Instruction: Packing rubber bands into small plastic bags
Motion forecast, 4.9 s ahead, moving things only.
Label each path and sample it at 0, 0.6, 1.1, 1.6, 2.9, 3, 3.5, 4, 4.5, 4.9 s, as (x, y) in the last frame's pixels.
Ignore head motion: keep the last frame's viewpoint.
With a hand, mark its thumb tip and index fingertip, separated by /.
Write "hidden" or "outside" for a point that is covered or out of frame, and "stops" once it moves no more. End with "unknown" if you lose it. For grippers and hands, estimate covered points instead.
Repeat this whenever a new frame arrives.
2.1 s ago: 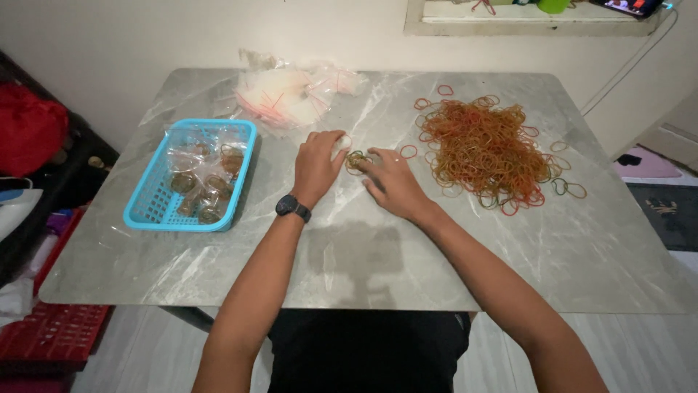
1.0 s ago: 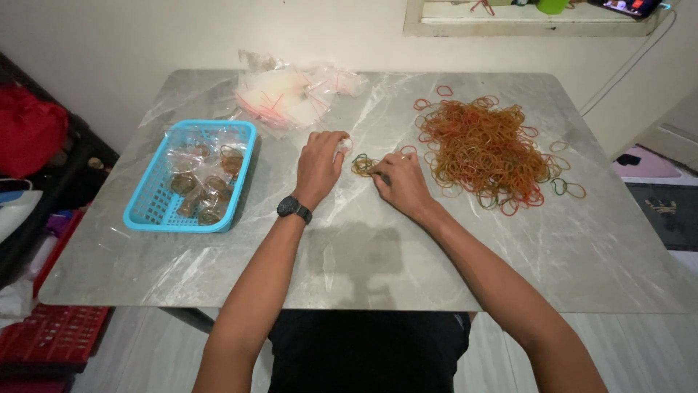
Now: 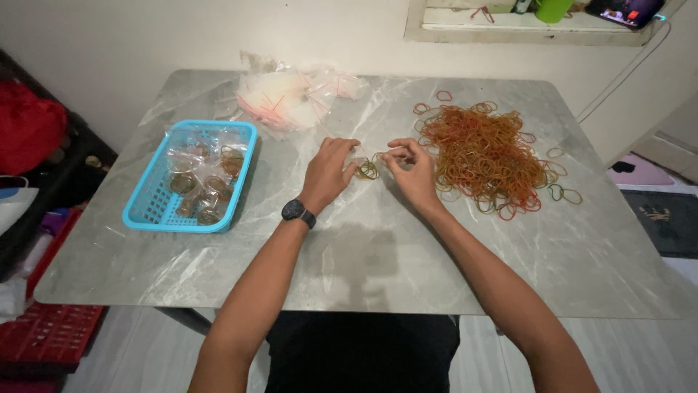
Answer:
small clear plastic bag: (353, 156) (364, 163) (371, 170) (368, 158) (354, 158) (358, 160) (372, 165) (362, 159) (354, 155) (353, 155)
left hand: (354, 164)/(360, 143) (369, 172)/(373, 151) (372, 177)/(381, 159) (375, 168)/(372, 148) (353, 167)/(358, 148) (359, 168)/(363, 150) (370, 178)/(375, 156) (365, 168)/(367, 147) (360, 165)/(357, 147) (357, 166)/(357, 147)
right hand: (385, 157)/(389, 146) (375, 161)/(369, 168) (364, 178)/(376, 183) (369, 171)/(372, 157) (379, 163)/(380, 165) (378, 164)/(379, 165) (373, 172)/(370, 182) (382, 162)/(380, 148) (377, 177)/(377, 177) (381, 169)/(380, 169)

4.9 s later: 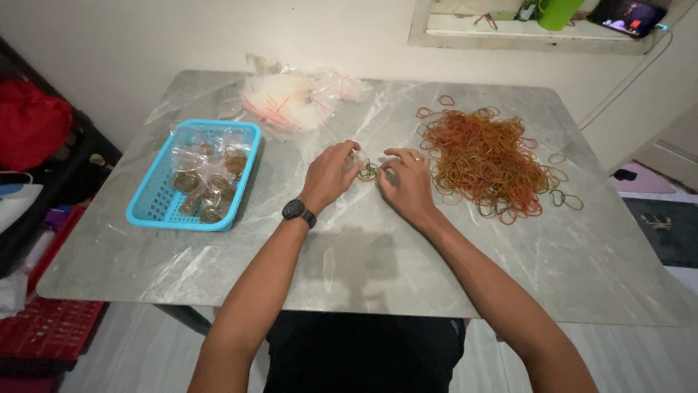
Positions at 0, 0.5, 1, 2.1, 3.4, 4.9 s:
small clear plastic bag: (356, 157) (369, 165) (371, 170) (354, 158) (369, 167) (347, 158)
left hand: (359, 168)/(359, 149) (371, 177)/(375, 154) (374, 180)/(378, 164) (362, 165)/(356, 152) (370, 178)/(376, 158) (357, 165)/(348, 153)
right hand: (383, 172)/(382, 172) (381, 168)/(381, 166) (372, 177)/(369, 181) (377, 181)/(376, 174) (379, 174)/(379, 170) (366, 191)/(363, 189)

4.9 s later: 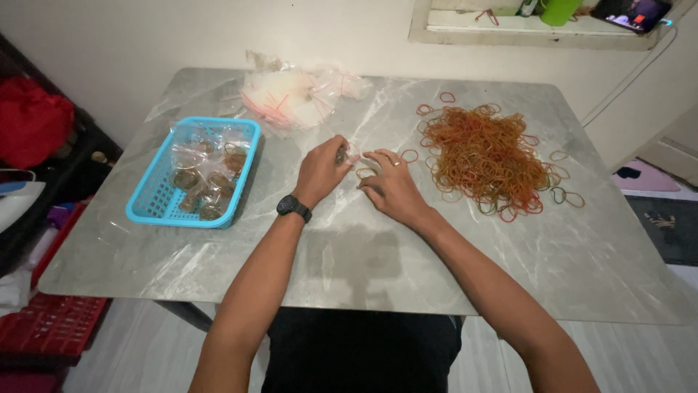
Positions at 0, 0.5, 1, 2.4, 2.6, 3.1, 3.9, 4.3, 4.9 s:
small clear plastic bag: (346, 155) (359, 162) (373, 165) (347, 158) (348, 159) (364, 163) (371, 179) (370, 169) (372, 167)
left hand: (355, 162)/(346, 150) (366, 173)/(363, 155) (372, 178)/(372, 155) (355, 168)/(348, 154) (350, 167)/(350, 150) (362, 176)/(363, 157) (370, 183)/(377, 167) (362, 177)/(364, 157) (377, 183)/(370, 164)
right hand: (364, 188)/(362, 187) (377, 158)/(377, 155) (375, 166)/(367, 177) (375, 180)/(378, 182) (374, 177)/(379, 180) (378, 165)/(380, 165) (366, 186)/(363, 177) (366, 176)/(366, 171) (370, 175)/(369, 178)

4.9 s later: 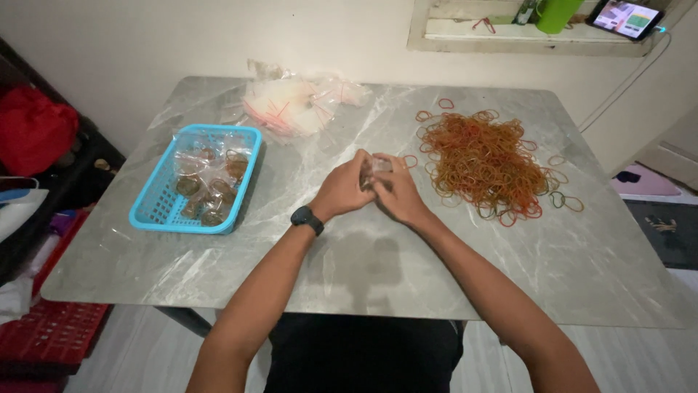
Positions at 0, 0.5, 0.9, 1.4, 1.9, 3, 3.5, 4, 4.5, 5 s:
small clear plastic bag: (373, 172) (371, 177) (379, 184) (373, 182) (370, 187) (372, 192) (376, 195) (380, 195) (366, 189) (343, 165)
left hand: (378, 189)/(371, 170) (371, 170)/(369, 165) (375, 176)/(373, 171) (368, 165)/(370, 165) (372, 173)/(374, 170) (371, 175)/(374, 173) (372, 177)/(375, 175) (372, 176)/(375, 175) (368, 166)/(370, 167) (328, 145)/(332, 144)
right hand: (371, 181)/(370, 184) (381, 167)/(380, 163) (385, 167)/(388, 155) (385, 162)/(381, 164) (381, 169)/(378, 169) (378, 179)/(375, 176) (377, 179)/(376, 177) (376, 175)/(375, 174) stops

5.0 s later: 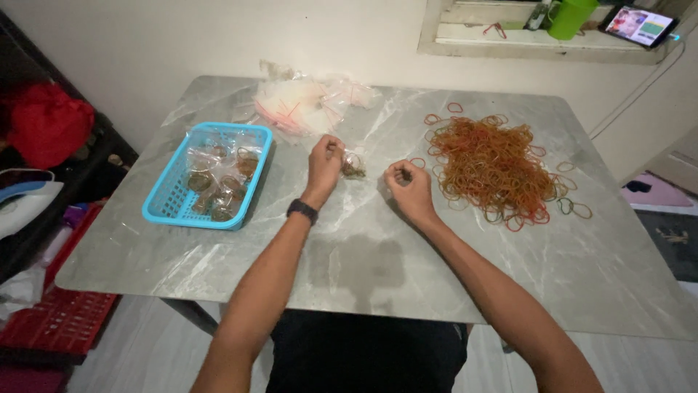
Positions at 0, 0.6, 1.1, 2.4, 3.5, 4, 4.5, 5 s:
small clear plastic bag: (351, 165) (378, 169) (384, 174) (383, 181) (262, 138) (211, 162) (201, 174) (201, 174)
left hand: (338, 145)/(341, 144) (372, 153)/(372, 150) (381, 161)/(377, 164) (381, 163)/(383, 169) (258, 124)/(263, 119) (213, 153)/(203, 136) (361, 173)/(359, 157) (363, 172)/(362, 158)
right hand: (387, 173)/(387, 174) (379, 167)/(380, 172) (378, 172)/(382, 178) (379, 173)/(381, 181) (397, 179)/(400, 164) (410, 171)/(428, 153) (453, 149)/(461, 146) (433, 161)/(433, 158)

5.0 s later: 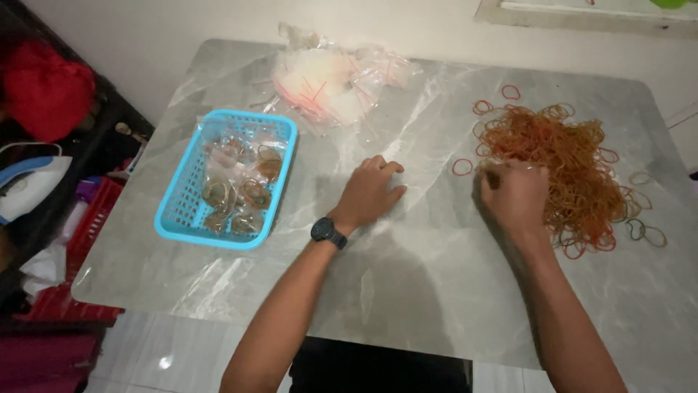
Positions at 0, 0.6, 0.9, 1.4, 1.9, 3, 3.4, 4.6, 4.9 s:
tan rubber band: (487, 167) (465, 166) (474, 153) (402, 190) stops
red rubber band: (462, 167) (462, 167) (462, 167) (462, 167) hidden (406, 190) stops
left hand: (400, 189)/(399, 172) (395, 190)/(394, 174) (390, 190)/(390, 177) (384, 183)/(389, 176) (388, 186)/(390, 178) (390, 186)/(393, 178) (400, 200)/(402, 194) (395, 188)/(397, 183) (395, 189)/(397, 183)
right hand: (484, 179)/(484, 175) (477, 164)/(472, 163) (472, 151)/(467, 146) (419, 200)/(415, 180) (449, 181)/(454, 181) (414, 203)/(411, 202) (416, 203)/(409, 196) (480, 172)/(493, 166) (467, 175)/(474, 176)

